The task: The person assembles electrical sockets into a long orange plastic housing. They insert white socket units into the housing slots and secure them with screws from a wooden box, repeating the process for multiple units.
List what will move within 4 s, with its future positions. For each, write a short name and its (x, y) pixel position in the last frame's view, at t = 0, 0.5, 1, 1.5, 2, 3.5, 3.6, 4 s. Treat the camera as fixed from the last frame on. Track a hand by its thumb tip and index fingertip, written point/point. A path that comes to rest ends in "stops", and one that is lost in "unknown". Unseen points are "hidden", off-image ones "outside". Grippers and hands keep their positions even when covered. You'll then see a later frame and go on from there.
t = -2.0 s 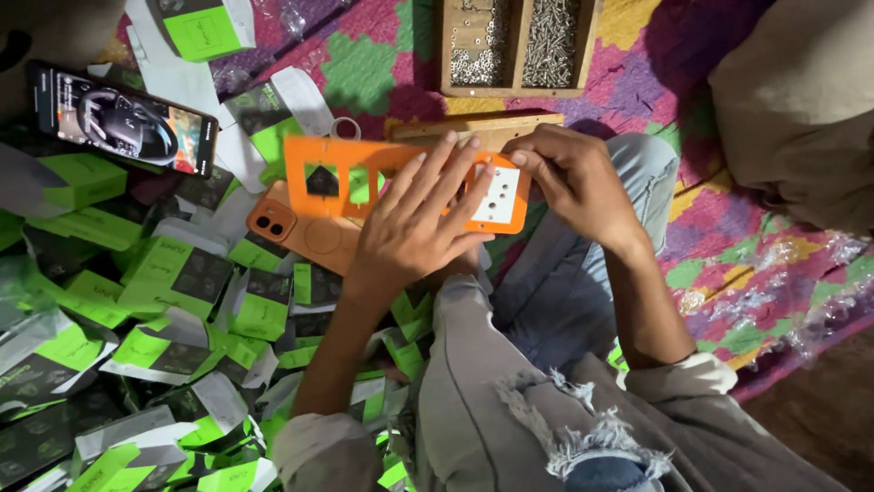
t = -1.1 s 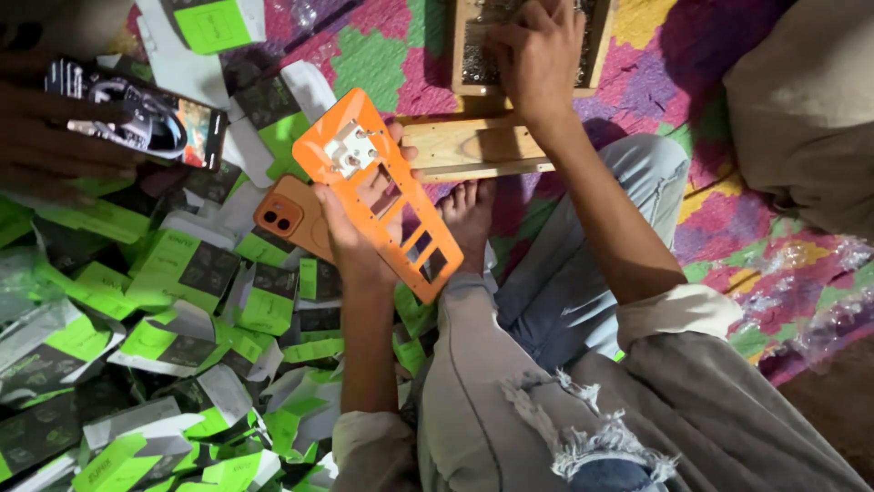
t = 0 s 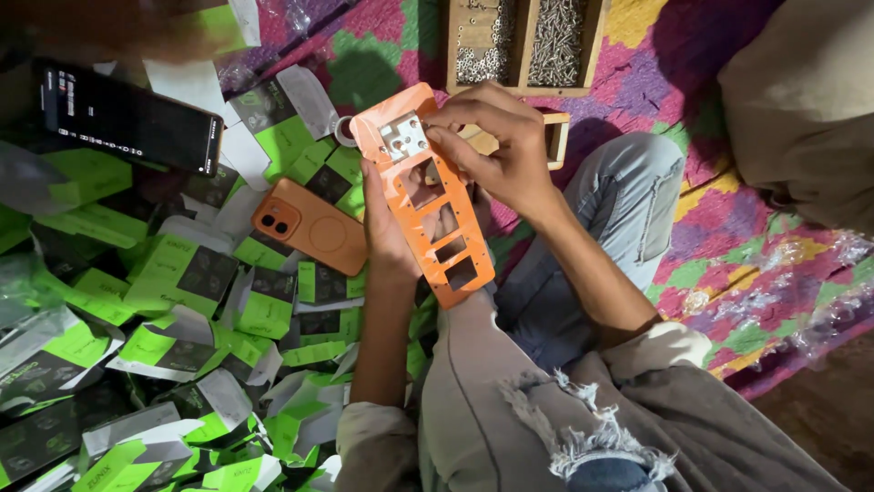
right hand: (437, 135)/(437, 117) (442, 132)/(440, 115) (438, 166)/(447, 117) (445, 176)/(449, 150) (447, 173)/(446, 140) (450, 177)/(447, 122) (449, 176)/(449, 130) (454, 177)/(458, 132)

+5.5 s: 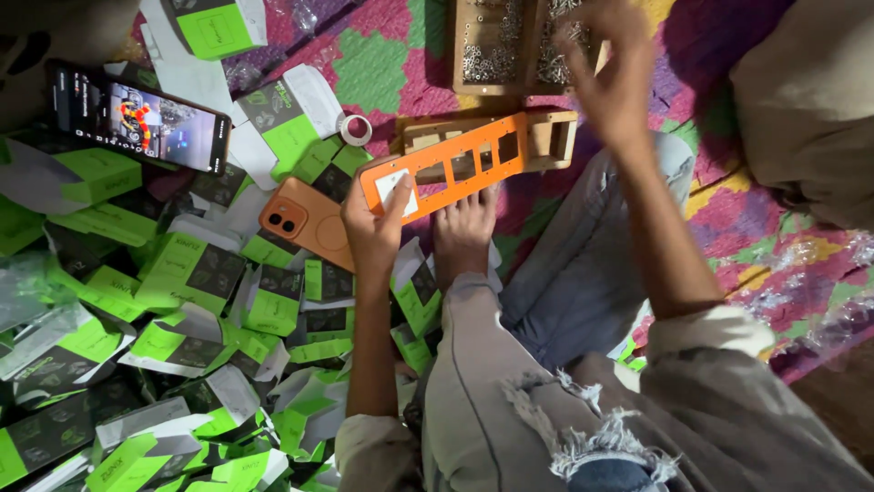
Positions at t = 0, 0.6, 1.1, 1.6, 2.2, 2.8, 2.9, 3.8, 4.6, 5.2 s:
white rectangular switch: hidden hidden (501, 125) (426, 184) (431, 175) (429, 180) (427, 181) stops
left hand: (405, 179)/(396, 164) (377, 180)/(384, 174) (366, 180)/(385, 173) (367, 188)/(389, 180) (419, 183)/(395, 170) stops

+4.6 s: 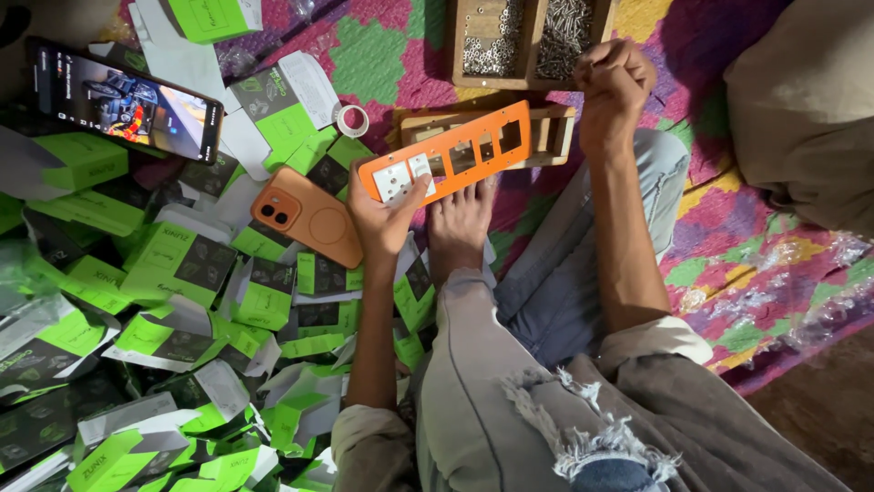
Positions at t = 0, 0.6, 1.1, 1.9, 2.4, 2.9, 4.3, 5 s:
white square socket: (392, 183) (393, 183) (393, 184) (395, 185) (400, 186) (404, 188) (418, 194) (416, 192)
white rectangular switch: (422, 174) (422, 173) (423, 175) (423, 175) (427, 173) (431, 174) (441, 178) (440, 178)
left hand: (425, 176)/(394, 165) (425, 177)/(396, 165) (426, 179)/(396, 165) (426, 181)/(397, 167) (434, 181)/(400, 165) (438, 181)/(404, 167) (448, 184)/(414, 169) (447, 184)/(410, 167)
right hand: (599, 58)/(615, 72) (543, 113)/(537, 130) (474, 149)/(496, 162) (481, 175)/(474, 162) (427, 182)/(441, 166) (430, 177)/(444, 161) (436, 179)/(439, 155) (438, 177)/(438, 153)

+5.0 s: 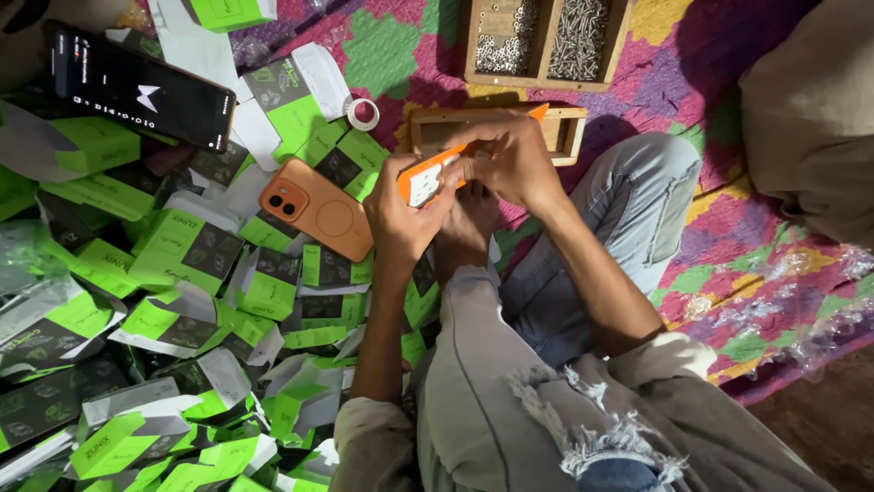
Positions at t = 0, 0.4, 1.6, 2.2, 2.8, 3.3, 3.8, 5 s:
long orange plastic socket plate: (462, 149) (459, 149) (460, 158) (464, 166) (463, 135) (258, 100) (309, 94) (363, 94)
white square socket: (423, 184) (421, 185) (406, 163) (409, 169) (390, 174) (368, 192) (399, 184) (433, 196)
white rectangular switch: (448, 171) (446, 171) (440, 161) (442, 169) (402, 167) (339, 165) (375, 155) (414, 165)
left hand: (455, 177)/(419, 159) (453, 179)/(417, 160) (460, 203)/(421, 143) (466, 210)/(433, 148) (433, 200)/(381, 147) (283, 193)/(342, 135) (318, 173)/(376, 120) (363, 180)/(398, 138)
right hand: (446, 171)/(447, 146) (441, 171)/(443, 147) (512, 199)/(496, 109) (520, 204)/(506, 114) (522, 168)/(541, 112) unknown

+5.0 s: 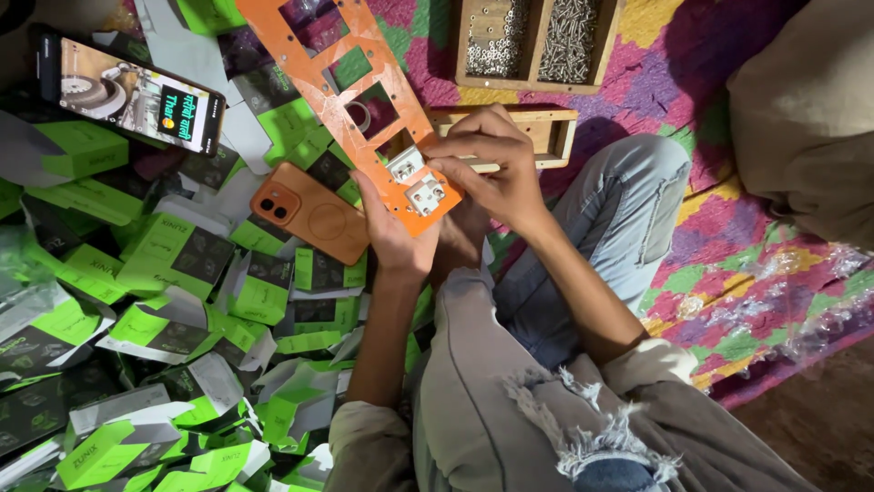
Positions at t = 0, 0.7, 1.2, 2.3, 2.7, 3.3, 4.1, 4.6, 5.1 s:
long orange plastic socket plate: (352, 93) (354, 95) (368, 100) (346, 96) (345, 94) (347, 91) (390, 85) (380, 85) (381, 85)
white square socket: (425, 195) (427, 195) (431, 197) (424, 194) (423, 193) (425, 191) (443, 195) (440, 192) (438, 189)
white rectangular switch: (406, 164) (406, 164) (411, 165) (400, 159) (399, 158) (402, 156) (425, 159) (416, 162) (416, 161)
left hand: (354, 179)/(388, 137) (356, 177)/(390, 137) (361, 179)/(399, 141) (346, 173)/(389, 129) (345, 173)/(386, 126) (344, 169)/(398, 127) (434, 162)/(411, 131) (428, 163)/(404, 145) (427, 164)/(404, 143)
right hand: (436, 169)/(433, 150) (432, 165)/(434, 147) (430, 167)/(439, 150) (442, 197)/(438, 151) (444, 193)/(444, 158) (442, 190)/(441, 150) (449, 186)/(442, 119) (555, 42)/(558, 13) (570, 23)/(563, 19)

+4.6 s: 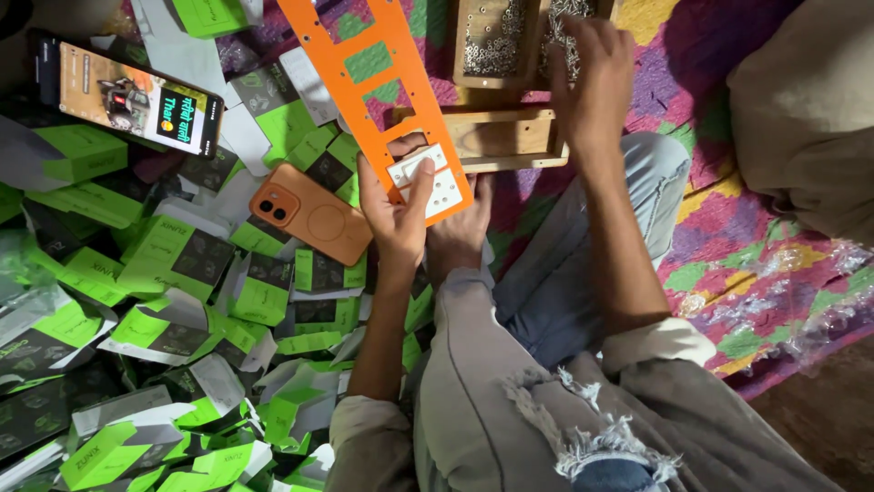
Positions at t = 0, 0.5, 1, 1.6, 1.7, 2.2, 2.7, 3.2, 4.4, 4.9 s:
long orange plastic socket plate: (380, 90) (381, 90) (398, 87) (420, 88) (418, 89) (410, 96) (425, 93) (391, 96) (435, 194) (392, 162)
white square socket: (440, 195) (438, 192) (444, 188) (444, 191) (443, 192) (439, 192) (438, 194) (455, 185) (483, 167) (372, 97)
white rectangular switch: (417, 165) (416, 165) (429, 166) (437, 173) (436, 174) (433, 176) (436, 176) (437, 157) (452, 183) (389, 139)
left hand: (428, 167)/(404, 149) (427, 167)/(404, 147) (443, 171)/(419, 148) (452, 177)/(430, 160) (450, 179)/(428, 163) (447, 179)/(425, 167) (448, 181)/(427, 165) (462, 188)/(390, 138) (467, 240)/(440, 163) (329, 181)/(410, 136)
right hand: (553, 46)/(556, 18) (568, 27)/(560, 23) (484, 157)/(503, 142) (462, 160)/(479, 136) (461, 163)/(468, 134) (454, 163)/(455, 142) (451, 161)/(458, 142) (474, 156)/(464, 134) (524, 53)/(515, 31) (480, 27)/(483, 22)

